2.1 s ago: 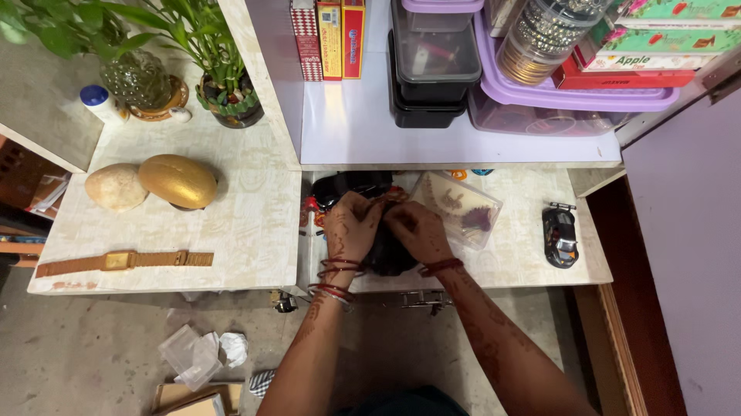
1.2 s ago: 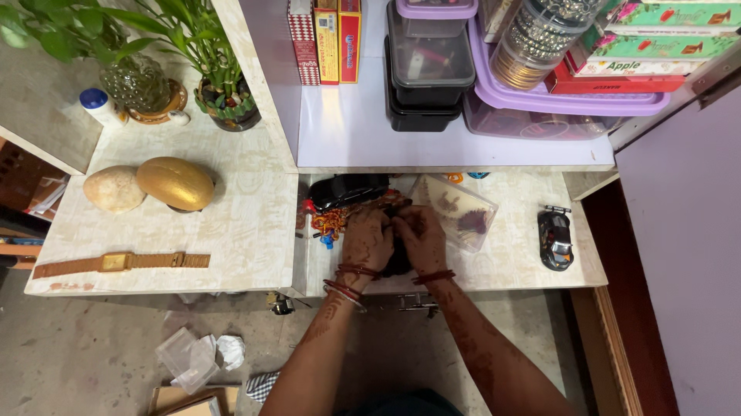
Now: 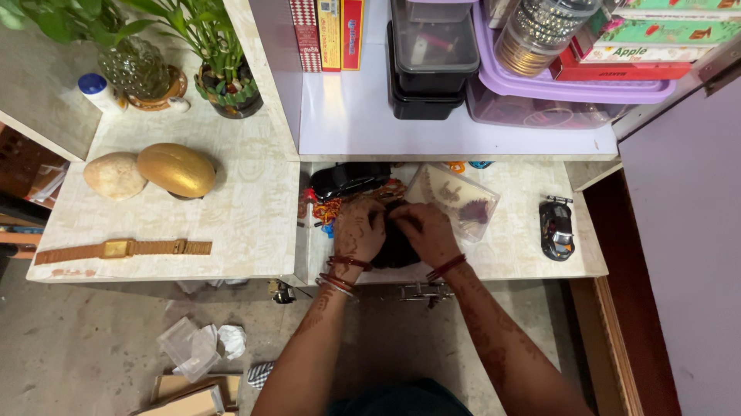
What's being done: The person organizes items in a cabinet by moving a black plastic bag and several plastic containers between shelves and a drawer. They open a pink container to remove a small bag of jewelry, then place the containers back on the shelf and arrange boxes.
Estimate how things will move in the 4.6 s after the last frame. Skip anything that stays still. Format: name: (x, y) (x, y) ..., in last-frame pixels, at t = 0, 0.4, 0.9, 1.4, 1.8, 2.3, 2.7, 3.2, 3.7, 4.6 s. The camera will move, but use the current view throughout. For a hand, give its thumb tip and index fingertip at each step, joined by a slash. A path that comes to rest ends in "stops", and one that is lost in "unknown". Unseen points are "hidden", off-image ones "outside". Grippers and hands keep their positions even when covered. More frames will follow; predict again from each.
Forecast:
black plastic bag: (395, 239) (386, 234) (395, 222) (354, 74) (348, 51) (362, 26) (364, 19) (359, 24) (358, 14) (355, 22)
left hand: (380, 213)/(380, 209) (361, 207)/(360, 200) (388, 217)/(369, 209) (352, 154)/(345, 140) (342, 107)/(355, 110) (350, 84)/(344, 66) (349, 73)/(336, 57) (338, 76)/(362, 46) (361, 74)/(353, 36) (374, 125)/(355, 77)
right hand: (399, 222)/(395, 216) (399, 231)/(394, 224) (400, 214)/(413, 194) (380, 161)/(417, 104) (363, 131)/(390, 89) (370, 119)/(394, 86) (373, 124)/(389, 97) (377, 123)/(388, 104) (377, 124)/(383, 109) (387, 130)/(386, 115)

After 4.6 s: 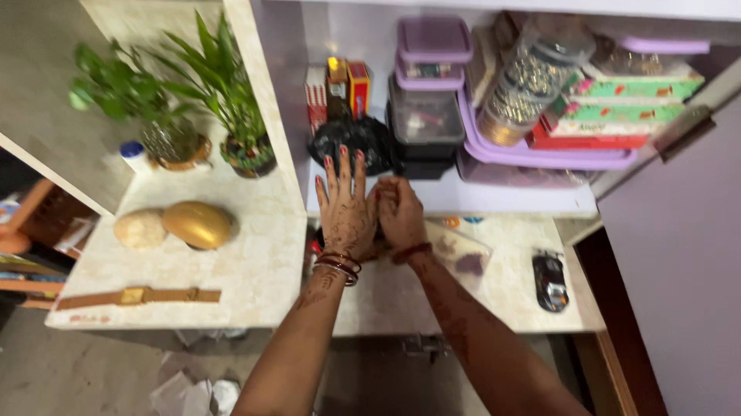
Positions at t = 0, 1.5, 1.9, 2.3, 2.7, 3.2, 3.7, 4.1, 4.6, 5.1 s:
clear flat jewelry box: (459, 254) (450, 266) (446, 232) (438, 171) (429, 119) (431, 115) (438, 32) (434, 31) (436, 31) (444, 28)
left hand: (374, 191)/(357, 153) (391, 243)/(397, 238) (373, 195)/(378, 191) (357, 165)/(360, 160) (360, 132)/(359, 125) (374, 140)/(369, 133) (371, 27)/(369, 24) (387, 25)/(380, 30) (392, 27)/(388, 33) (407, 22)/(381, 28)
right hand: (385, 195)/(385, 182) (503, 265)/(494, 251) (502, 247)/(485, 219) (506, 179)/(514, 149) (470, 144)/(488, 122) (467, 151)/(487, 123) (472, 67)/(496, 16) (453, 65)/(469, 29) (458, 65)/(474, 21) (455, 68)/(475, 13)

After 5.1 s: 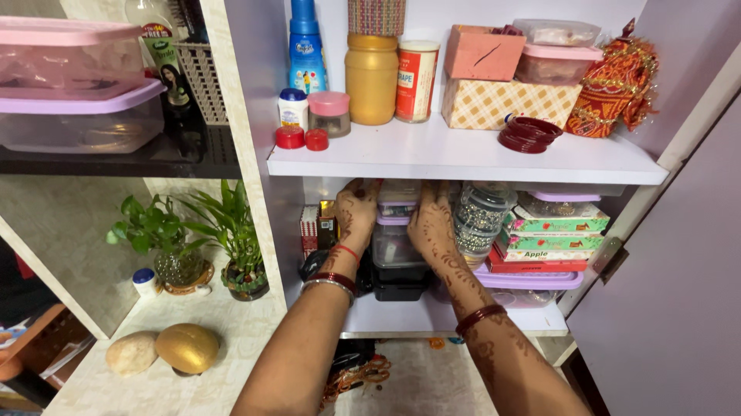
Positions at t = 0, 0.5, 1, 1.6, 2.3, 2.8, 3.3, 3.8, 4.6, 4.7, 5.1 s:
translucent pink container: (70, 69) (70, 69) (70, 69) (70, 69) (70, 69) (70, 69) (74, 74) (79, 92) (179, 297) (237, 322) (412, 402)
pink rectangular lid: (70, 31) (70, 31) (70, 31) (70, 31) (70, 31) (70, 31) (65, 37) (66, 47) (170, 234) (231, 261) (414, 372)
clear container with purple lid: (81, 122) (81, 122) (81, 122) (81, 122) (81, 122) (81, 122) (99, 126) (92, 146) (173, 339) (234, 359) outside
left hand: (379, 179)/(361, 181) (397, 204)/(365, 177) (361, 304)/(336, 274) (228, 404)/(168, 389) (105, 263)/(2, 205) (35, 122)/outside outside outside outside/(55, 262) (111, 309)/(135, 283) (372, 404)/(360, 376)
right hand: (417, 209)/(428, 174) (411, 223)/(423, 186) (370, 302)/(385, 273) (249, 380)/(247, 355) (149, 240)/(149, 187) (132, 123)/(187, 76) (164, 94)/(201, 90) (173, 63)/(173, 81) (309, 234)/(282, 232) (352, 262)/(326, 264) (481, 356)/(463, 354)

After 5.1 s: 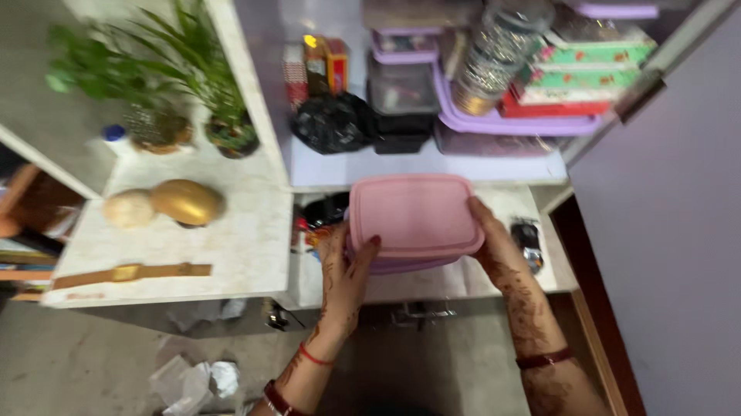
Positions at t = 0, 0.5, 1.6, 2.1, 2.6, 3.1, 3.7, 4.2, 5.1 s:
translucent pink container: (412, 240) (448, 246) (351, 238) (359, 260) (373, 266) (374, 262) (356, 247) (353, 246) (360, 256)
pink rectangular lid: (415, 216) (452, 228) (364, 221) (382, 253) (396, 263) (402, 260) (433, 248) (437, 223) (433, 224)
clear container with purple lid: (410, 263) (449, 261) (444, 233) stops
clear plastic pouch: hidden hidden hidden hidden hidden hidden (354, 238) (350, 237) (368, 226)
left hand: (377, 242)/(364, 222) (417, 237)/(407, 221) (343, 240)/(316, 199) (359, 226)/(370, 221) (373, 229)/(389, 228) (370, 228)/(388, 227) (316, 227)/(332, 217) (313, 235)/(333, 220) (331, 243)/(320, 239)
right hand: (477, 201)/(459, 202) (489, 225)/(489, 229) (400, 198)/(387, 201) (379, 199)/(376, 198) (380, 189)/(394, 208) (379, 182)/(392, 200) (453, 175)/(465, 194) (436, 242)/(457, 258) (385, 229)/(381, 224)

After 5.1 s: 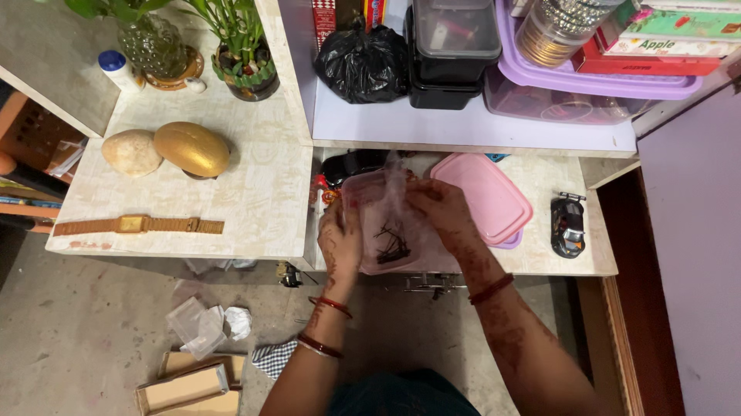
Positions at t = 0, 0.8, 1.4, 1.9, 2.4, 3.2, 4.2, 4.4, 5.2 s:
clear plastic pouch: (394, 191) (382, 185) (127, 335) hidden hidden hidden hidden hidden hidden
small square purple-lidded container: outside outside outside outside outside outside outside outside (484, 43)
left hand: (350, 205)/(338, 199) (359, 180)/(350, 162) (116, 329)/(71, 305) (173, 223)/(74, 161) (422, 4)/outside outside outside outside outside
right hand: (413, 195)/(409, 190) (400, 192)/(394, 169) (216, 277)/(201, 251) (230, 189)/(218, 160) (495, 14)/outside (479, 32)/(480, 19) outside outside (514, 59)/(507, 73)

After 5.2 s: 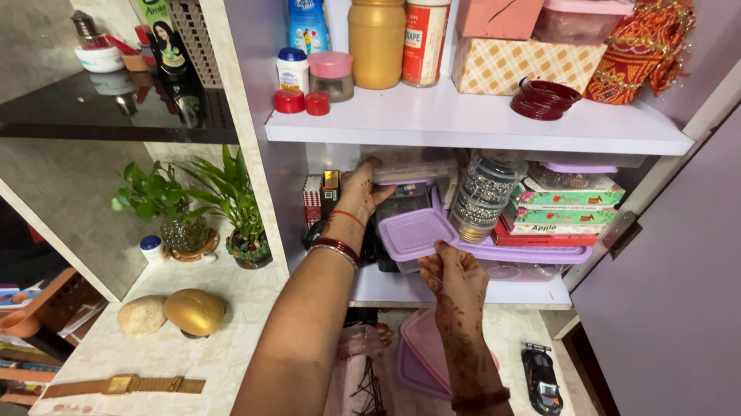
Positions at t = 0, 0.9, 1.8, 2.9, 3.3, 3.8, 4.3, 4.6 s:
clear flat jewelry box: (412, 168) (405, 183) stops
small square purple-lidded container: (417, 236) (412, 251) (378, 330) (406, 348) (402, 352) (401, 346) (406, 342) (410, 343)
left hand: (379, 158)/(378, 163) (368, 223)/(371, 219) (396, 348)/(369, 305) (392, 321)/(404, 320) (391, 323)/(406, 332) (393, 323)/(395, 320) (399, 321)/(393, 316) (381, 317)/(386, 313)
right hand: (442, 243)/(441, 250) (451, 258)/(449, 261) (404, 313)/(399, 307) (400, 283)/(414, 304) (407, 287)/(419, 308) (419, 296)/(423, 314) (431, 295)/(436, 315) (448, 292)/(441, 311)

